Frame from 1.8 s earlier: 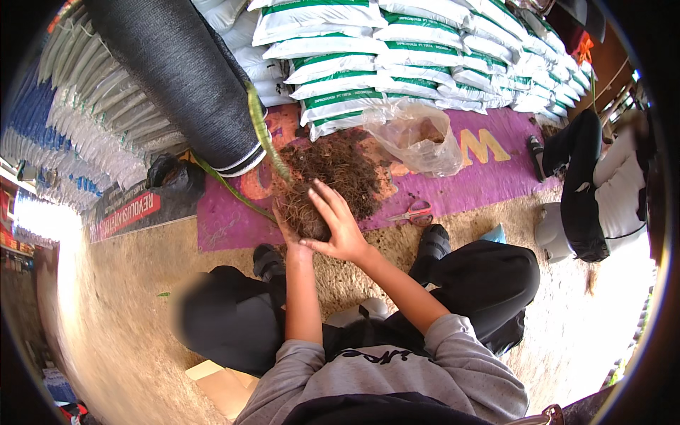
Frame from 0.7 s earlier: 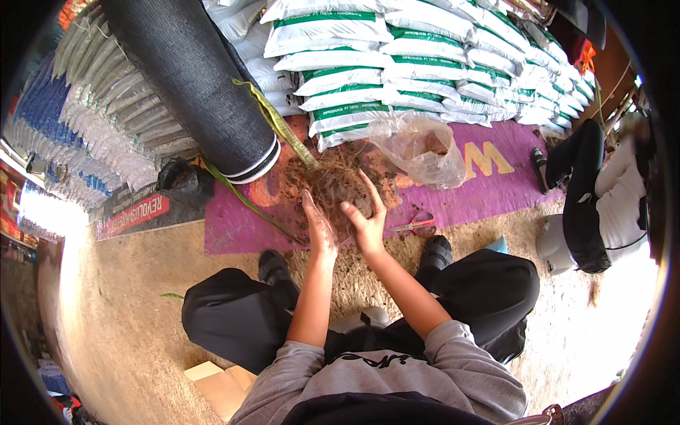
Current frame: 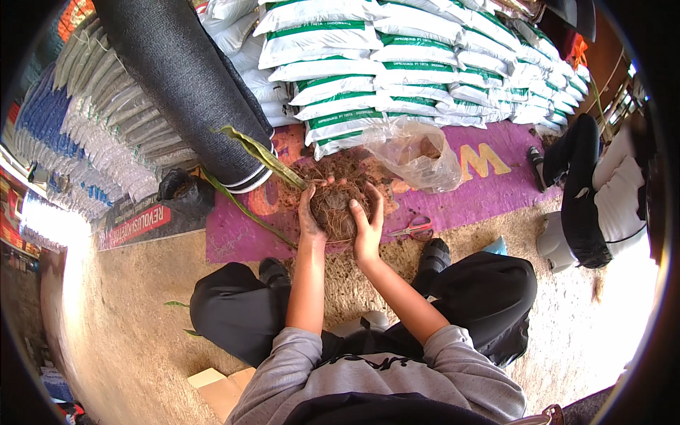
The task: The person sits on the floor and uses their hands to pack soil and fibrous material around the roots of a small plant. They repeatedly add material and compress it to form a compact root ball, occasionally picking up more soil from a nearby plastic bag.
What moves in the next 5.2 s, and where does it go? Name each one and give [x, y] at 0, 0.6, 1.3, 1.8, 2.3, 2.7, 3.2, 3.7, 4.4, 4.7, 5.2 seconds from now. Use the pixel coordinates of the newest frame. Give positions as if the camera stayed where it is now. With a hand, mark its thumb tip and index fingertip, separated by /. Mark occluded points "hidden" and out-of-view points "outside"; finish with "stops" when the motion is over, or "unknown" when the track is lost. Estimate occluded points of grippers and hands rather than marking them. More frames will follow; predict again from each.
snake plant with soil root ball: [337, 208] [330, 208] [341, 203] [367, 193] [358, 200] [341, 206] [339, 211] [334, 211] [333, 212] [334, 210] [344, 200]
left hand: [309, 186]/[320, 185] [312, 188]/[326, 186] [311, 179]/[331, 177] [301, 179]/[306, 172] [321, 197]/[338, 188] [308, 199]/[323, 188] [313, 196]/[332, 189] [308, 195]/[328, 188] [307, 194]/[329, 185] [308, 195]/[326, 188] [313, 188]/[335, 181]
right hand: [351, 203]/[366, 185] [329, 222]/[328, 200] [348, 200]/[356, 181] [389, 180]/[374, 173] [380, 189]/[366, 181] [353, 203]/[358, 189] [341, 220]/[350, 192] [331, 228]/[366, 178] [325, 229]/[337, 185] [327, 220]/[337, 189] [340, 210]/[354, 181]

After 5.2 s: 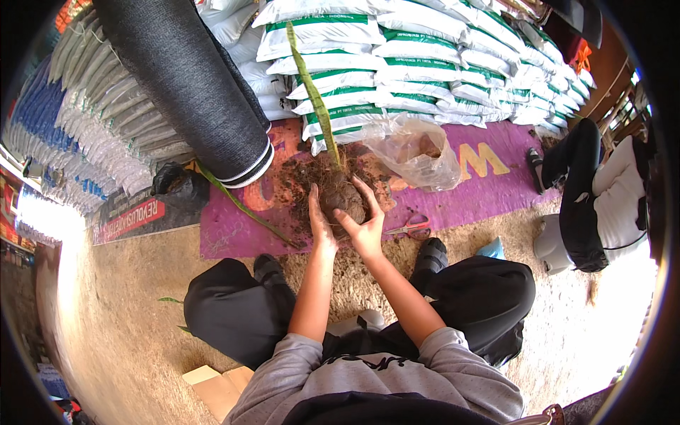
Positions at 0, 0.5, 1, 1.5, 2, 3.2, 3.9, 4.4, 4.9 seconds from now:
snake plant with soil root ball: [342, 199] [334, 201] [337, 205] [302, 211] [343, 200] [342, 203] [340, 203] [358, 206] [351, 208]
left hand: [311, 186]/[333, 179] [314, 193]/[335, 184] [316, 194]/[332, 189] [276, 200]/[294, 187] [309, 198]/[320, 190] [313, 195]/[334, 184] [312, 197]/[331, 187] [339, 204]/[327, 170] [336, 202]/[341, 189]
right hand: [338, 210]/[354, 180] [325, 215]/[345, 177] [327, 219]/[337, 187] [306, 248]/[312, 207] [334, 213]/[355, 174] [337, 217]/[354, 182] [329, 215]/[346, 179] [372, 192]/[362, 181] [365, 199]/[357, 181]

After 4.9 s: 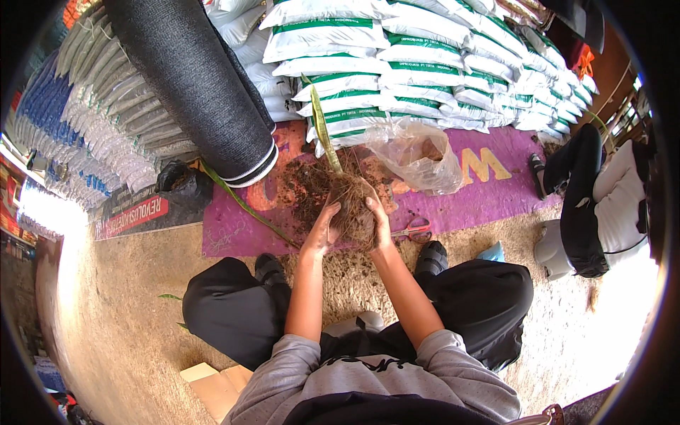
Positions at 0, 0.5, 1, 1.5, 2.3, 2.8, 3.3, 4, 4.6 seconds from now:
snake plant with soil root ball: [353, 208] [351, 201] [353, 194] [342, 203] [331, 207] [339, 208] [339, 212] [339, 220] [345, 206]
left hand: [338, 203]/[343, 190] [332, 207]/[345, 187] [351, 202]/[338, 177] [316, 188]/[333, 172] [303, 190]/[324, 181] [315, 193]/[338, 186] [318, 196]/[336, 193] [320, 199]/[336, 196] [314, 193]/[333, 184]
right hand: [366, 200]/[359, 182] [359, 201]/[373, 177] [357, 194]/[369, 169] [339, 206]/[352, 176] [351, 224]/[362, 184] [331, 222]/[340, 194] [330, 228]/[341, 200] [344, 216]/[343, 201] [336, 217]/[355, 182]

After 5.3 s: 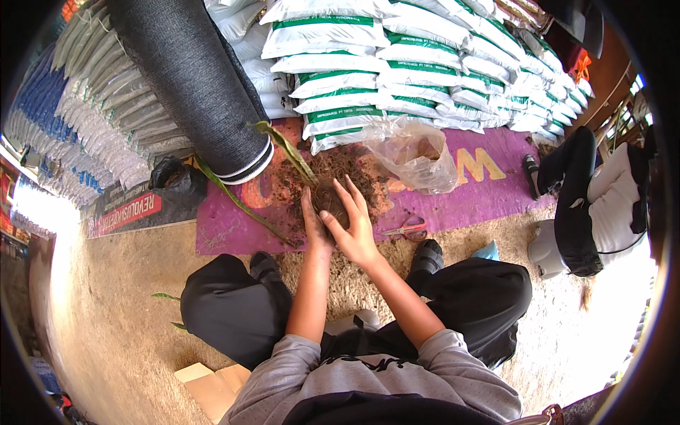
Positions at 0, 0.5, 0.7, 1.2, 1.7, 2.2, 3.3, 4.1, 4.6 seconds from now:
snake plant with soil root ball: [330, 205] [345, 199] [336, 197] [333, 200] [357, 196] [351, 189] [309, 193] [311, 178] [311, 178]
clear plastic bag: [413, 155] [413, 155] [413, 155] [413, 155] [413, 155] [413, 155] [413, 155] [412, 160] [414, 190]
clump of brown coconut fiber: hidden hidden hidden hidden hidden hidden hidden [419, 165] [431, 192]
left hand: [304, 190]/[325, 181] [315, 191]/[331, 180] [312, 192]/[333, 178] [311, 195]/[328, 184] [294, 189]/[327, 178] [273, 188]/[289, 186] [268, 211]/[276, 210] [340, 190]/[337, 190] [342, 192]/[338, 192]
right hand: [328, 214]/[341, 181] [346, 203]/[361, 178] [331, 208]/[354, 168] [326, 210]/[339, 173] [358, 191]/[362, 175] [349, 191]/[359, 172] [305, 205]/[319, 183] [423, 157]/[427, 154] [430, 173]/[432, 166]

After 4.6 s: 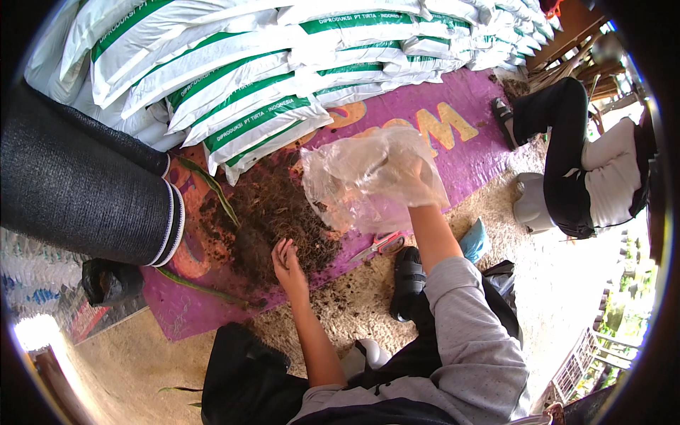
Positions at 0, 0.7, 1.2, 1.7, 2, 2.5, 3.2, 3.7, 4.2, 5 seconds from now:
clear plastic bag: [372, 178] [365, 138] [357, 156] stops
clump of brown coconut fiber: [395, 178] [389, 131] [423, 58] [287, 321] [239, 319] [258, 292] [278, 283] [273, 279] [288, 288] [299, 277]
left hand: [288, 246]/[282, 239] [354, 217]/[335, 208] [331, 229]/[312, 210] [214, 310]/[237, 248] [200, 321]/[203, 288] [230, 337]/[232, 317] [275, 312]/[237, 290] [242, 318]/[216, 301] [266, 319]/[244, 294] [250, 331]/[223, 292]
right hand: [389, 156]/[388, 143] [410, 123]/[402, 112] [476, 44]/[471, 23] [472, 391]/[490, 400] [351, 330]/[346, 241] [344, 278]/[288, 267] [325, 286]/[323, 272] [355, 263]/[354, 238] [333, 295]/[340, 247] [366, 266]/[372, 245]

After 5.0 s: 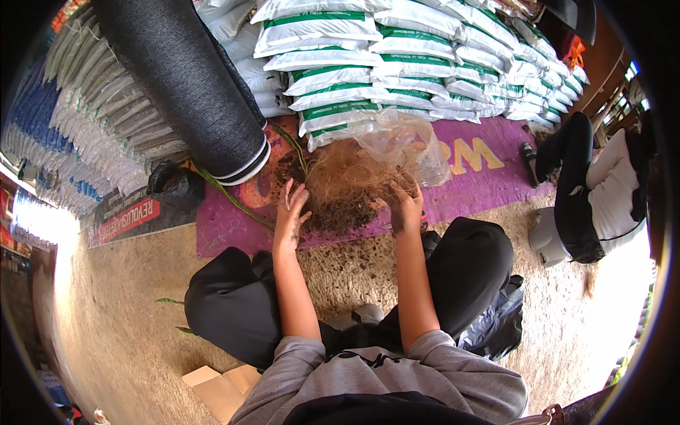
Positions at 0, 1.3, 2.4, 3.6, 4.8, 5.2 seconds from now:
clump of brown coconut fiber: [348, 173] [341, 181] [345, 179] [335, 202] [315, 197] [324, 198]
left hand: [305, 190]/[291, 180] [311, 192]/[298, 186] [297, 190]/[310, 179] [300, 197]/[339, 175] [304, 198]/[332, 173] [318, 195]/[349, 174]
right hand: [392, 182]/[398, 174] [416, 182]/[414, 174] [387, 186]/[396, 173] [384, 187]/[421, 156] [390, 191]/[397, 165] [371, 197]/[385, 177]

